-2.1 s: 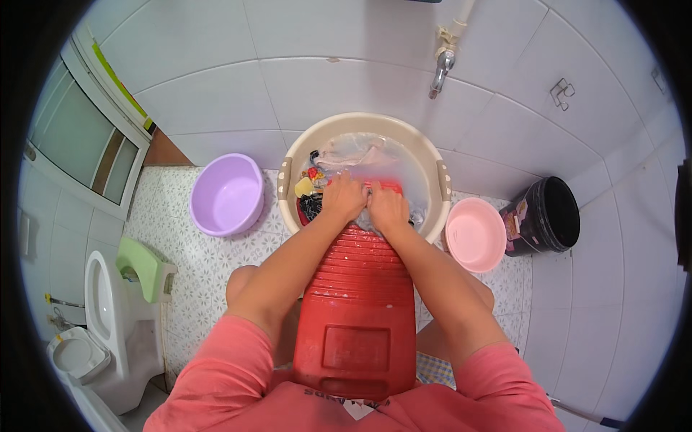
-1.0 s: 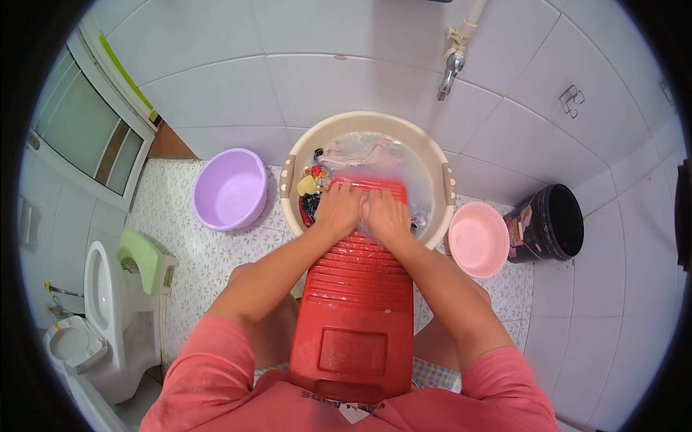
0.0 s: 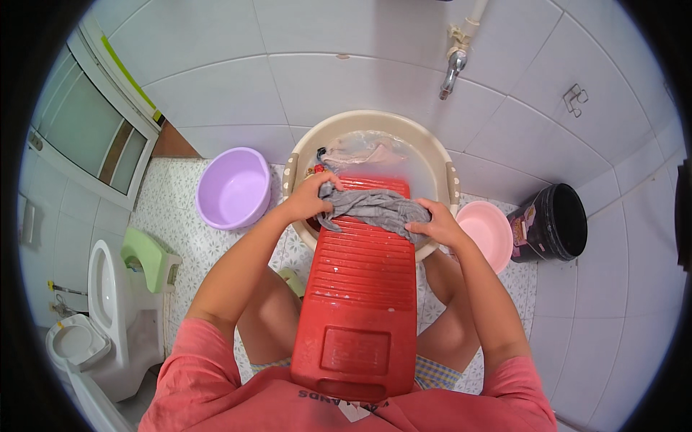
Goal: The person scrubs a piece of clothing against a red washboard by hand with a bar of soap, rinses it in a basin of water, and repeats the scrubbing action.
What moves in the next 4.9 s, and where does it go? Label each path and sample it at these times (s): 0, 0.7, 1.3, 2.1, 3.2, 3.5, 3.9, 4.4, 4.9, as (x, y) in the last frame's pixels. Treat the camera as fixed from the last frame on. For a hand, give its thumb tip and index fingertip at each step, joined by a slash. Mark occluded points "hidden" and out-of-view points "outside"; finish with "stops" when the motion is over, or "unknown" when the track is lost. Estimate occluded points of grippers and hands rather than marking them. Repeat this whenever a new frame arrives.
gray garment: (374, 207) (358, 226) (360, 227) (367, 226) (377, 214) (370, 241) (376, 227) (373, 220) (372, 222)
left hand: (329, 207)/(339, 190) (318, 218)/(317, 208) (327, 209)/(324, 210) (311, 232)/(317, 198) (374, 201)/(368, 190) (358, 243)/(359, 233) (375, 205)/(372, 199) (367, 195)/(364, 186) (367, 203)/(363, 198)
right hand: (408, 226)/(407, 211) (409, 247)/(416, 239) (394, 234)/(406, 226) (430, 219)/(427, 203) (386, 189)/(393, 183) (383, 258)/(384, 240) (383, 205)/(388, 200) (390, 198)/(394, 192) (377, 197)/(382, 196)

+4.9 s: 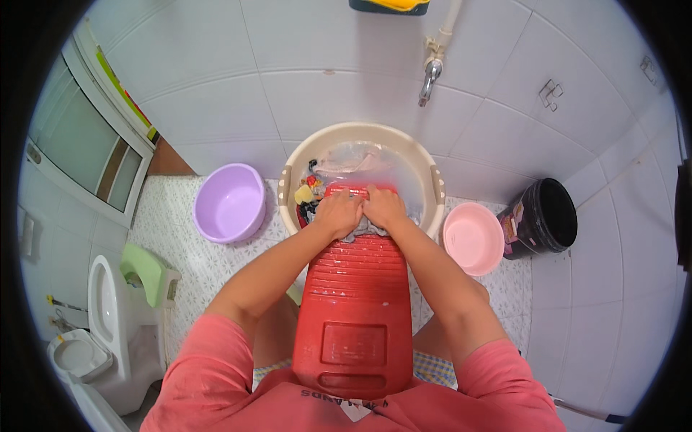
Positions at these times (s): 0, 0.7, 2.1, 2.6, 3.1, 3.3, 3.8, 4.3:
gray garment: (364, 226) (370, 223) (360, 208) (419, 187) (408, 189) stops
pale pinkish-beige garment: (349, 163) (349, 163) (349, 163) (349, 163) (349, 163) (349, 163) (350, 158) (356, 176)
left hand: (359, 207)/(356, 203) (362, 213)/(365, 198) (344, 192)/(334, 195) (337, 207)/(335, 197) (361, 233)/(351, 212) (358, 236)/(348, 214) (358, 231)/(347, 210) (344, 223)/(332, 192)
right hand: (369, 201)/(373, 200) (372, 201)/(378, 194) (374, 211)/(379, 202) (422, 181)/(429, 179) (378, 165)/(378, 157) (372, 181)/(376, 171) (384, 168)/(387, 158) (364, 210)/(366, 217)

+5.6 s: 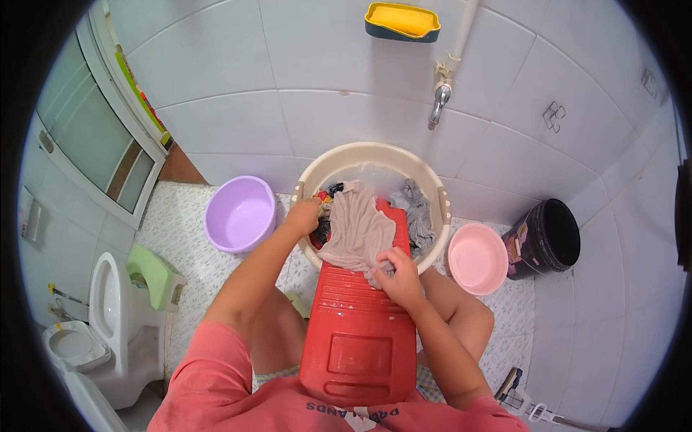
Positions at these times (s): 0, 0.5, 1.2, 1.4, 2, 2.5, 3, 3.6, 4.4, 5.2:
pale pinkish-beige garment: (358, 231) (359, 226) (370, 236) (365, 249) (363, 236) (367, 246) (366, 263) (354, 264) (356, 272) (363, 275)
yellow soap bar: hidden hidden (369, 229) (369, 227) (389, 238) (389, 238) (389, 238) (385, 253) (382, 266) (359, 282)
left hand: (311, 219)/(319, 203) (319, 215)/(321, 200) (359, 236)/(358, 220) (352, 239)/(360, 220) (369, 280)/(375, 254) (362, 299)/(369, 286) (333, 342)/(351, 326) (339, 208)/(335, 208) (358, 220)/(349, 209) (327, 345)/(335, 325)
right hand: (377, 270)/(383, 260) (371, 280)/(377, 267) (377, 287)/(378, 276) (378, 307)/(376, 298) (381, 236)/(390, 226) (403, 273)/(406, 273) (399, 283)/(403, 277) (378, 271)/(376, 258) (370, 278)/(371, 264) (359, 268)/(357, 255)

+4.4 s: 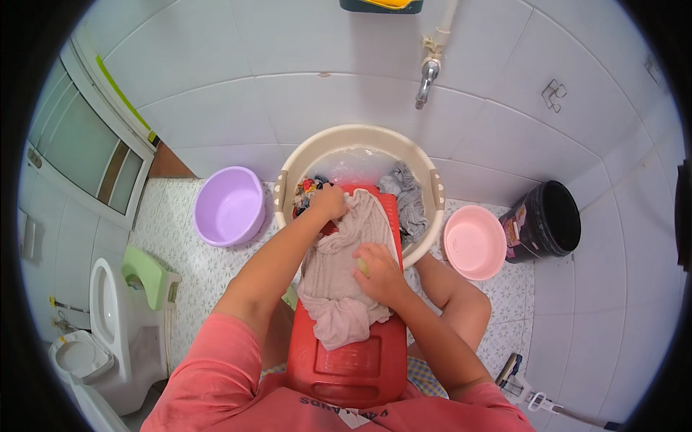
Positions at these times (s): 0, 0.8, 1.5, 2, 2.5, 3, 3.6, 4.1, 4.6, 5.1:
pale pinkish-beige garment: (344, 264) (343, 269) (356, 235) (349, 240) (350, 238) (350, 251) (353, 251) (357, 245) (365, 240) (362, 241)
yellow soap bar: (362, 265) (340, 282) hidden hidden (362, 230) stops
left hand: (346, 207)/(336, 196) (314, 344)/(320, 324) (333, 243)/(333, 234) (319, 251)/(326, 237) (318, 236)/(314, 222) (341, 224)/(337, 214) (351, 248)/(344, 236) (356, 237)/(345, 230) (361, 255)/(359, 254) (326, 214)/(324, 204)
right hand: (358, 271)/(358, 255) (346, 260)/(343, 247) (348, 284)/(353, 263) (361, 284)/(358, 264) (380, 275)/(382, 259) (400, 253)/(407, 246) (380, 225)/(388, 223) (376, 215)/(389, 209) (418, 233)/(425, 225) (411, 240)/(418, 238)

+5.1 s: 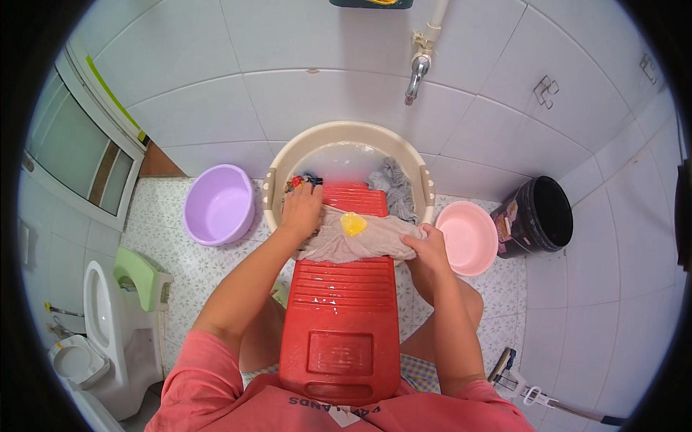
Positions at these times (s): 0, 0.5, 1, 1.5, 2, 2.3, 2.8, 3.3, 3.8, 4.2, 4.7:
pale pinkish-beige garment: (354, 238) (364, 238) (364, 242) (319, 242) (322, 241) (317, 242) (315, 240) (314, 239) (347, 247) (353, 247) (348, 249)
yellow soap bar: (353, 224) (354, 223) (354, 242) hidden hidden hidden hidden (351, 218) (357, 184) (349, 157) hidden
left hand: (317, 211)/(315, 201) (352, 227)/(354, 213) (347, 239)/(342, 236) (329, 276)/(325, 255) (332, 273)/(329, 258) (334, 284)/(321, 257) (334, 286)/(320, 257) (335, 286)/(322, 258) (355, 201)/(355, 188) (356, 183)/(352, 162) (346, 175)/(350, 165)
right hand: (403, 237)/(410, 234) (416, 236)/(409, 225) (427, 231)/(414, 223) (329, 228)/(340, 224) (348, 255)/(359, 246) (339, 239)/(348, 231) (339, 242)/(346, 234) (340, 247)/(346, 240) (397, 218)/(392, 224) (395, 229)/(394, 227) (387, 227)/(390, 232)

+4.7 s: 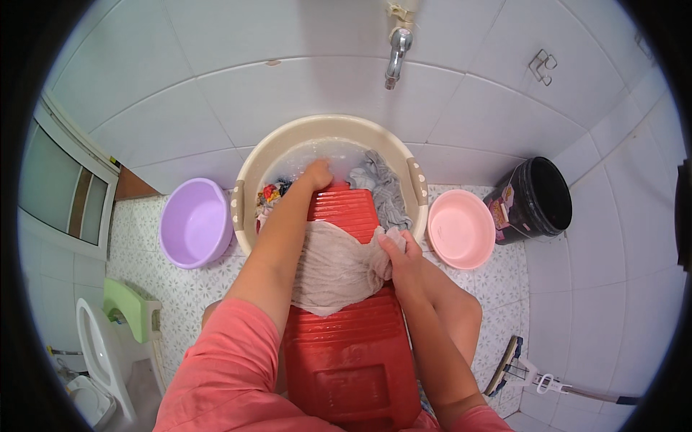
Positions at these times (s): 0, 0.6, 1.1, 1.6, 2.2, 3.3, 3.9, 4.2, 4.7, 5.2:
pale pinkish-beige garment: (337, 266) (323, 246) (322, 249) (328, 251) (316, 252) (328, 255) (311, 256) (313, 258) (325, 260) (323, 266)
left hand: (330, 176)/(333, 164) (362, 307)/(357, 267) (358, 310)/(352, 269) (359, 301)/(359, 289) (328, 287)/(333, 256) (339, 299)/(336, 281) (328, 301)/(331, 290) (327, 299)/(330, 289) (308, 235)/(300, 223) (314, 282)/(305, 273)
right hand: (380, 236)/(383, 240) (334, 160)/(330, 150) (326, 174)/(328, 173) (354, 176)/(351, 175) (356, 252)/(357, 243) (369, 243)/(376, 236) (335, 277)/(339, 262) (334, 272)/(342, 261) (369, 248)/(373, 240) (331, 265)/(327, 256)

